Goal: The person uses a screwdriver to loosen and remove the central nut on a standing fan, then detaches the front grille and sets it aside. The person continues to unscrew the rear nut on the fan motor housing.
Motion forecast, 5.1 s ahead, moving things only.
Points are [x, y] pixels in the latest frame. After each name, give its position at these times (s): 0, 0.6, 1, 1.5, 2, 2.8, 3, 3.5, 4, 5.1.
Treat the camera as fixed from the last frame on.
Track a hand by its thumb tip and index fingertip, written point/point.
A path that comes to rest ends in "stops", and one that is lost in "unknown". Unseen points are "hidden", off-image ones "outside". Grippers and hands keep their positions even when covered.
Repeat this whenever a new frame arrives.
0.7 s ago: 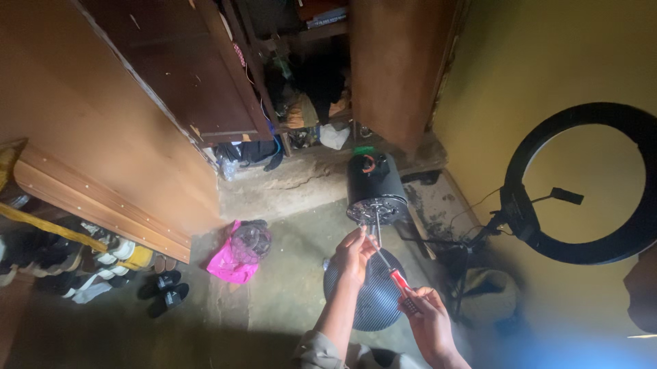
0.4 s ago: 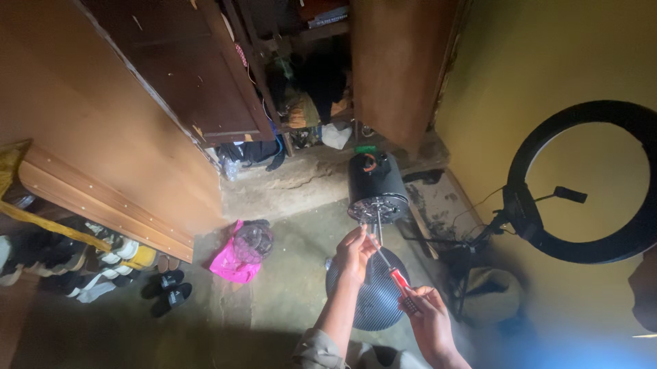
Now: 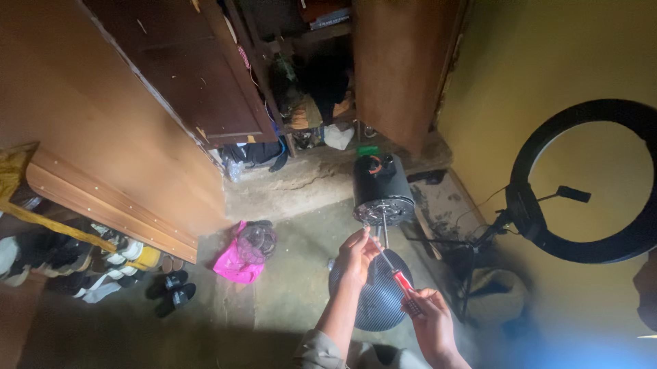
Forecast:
red-handled screwdriver: [398, 276] [400, 277] [394, 277] [381, 280] [380, 275] [397, 277] [397, 273] [381, 271] [364, 275] [362, 274]
left hand: [365, 232]/[369, 229] [367, 232]/[371, 230] [365, 230]/[369, 227] [362, 231]/[367, 230] [362, 232]/[369, 240] [395, 235]/[401, 242] [367, 234]/[380, 244] [373, 244]/[373, 249] [367, 246]/[368, 251] [367, 244]/[364, 253]
right hand: [417, 294]/[418, 296] [421, 295]/[423, 296] [412, 298]/[410, 299] [391, 300]/[387, 292] [389, 297]/[381, 286] [398, 304]/[404, 279] [400, 298]/[404, 273] [386, 286]/[383, 273] [359, 297]/[357, 288] [370, 294]/[353, 286]

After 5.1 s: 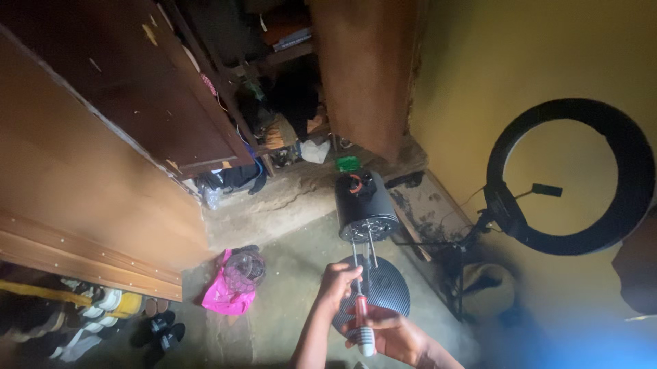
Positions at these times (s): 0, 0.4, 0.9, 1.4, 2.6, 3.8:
left hand: [361, 267]/[359, 277] [356, 264]/[357, 272] [359, 260]/[364, 266] [355, 254]/[360, 255] [356, 249]/[358, 255] [361, 266]/[364, 268]
right hand: [371, 323]/[353, 316] [359, 321]/[349, 313] [363, 322]/[354, 319] [365, 325]/[353, 322] [359, 336]/[358, 332] [365, 338]/[358, 329]

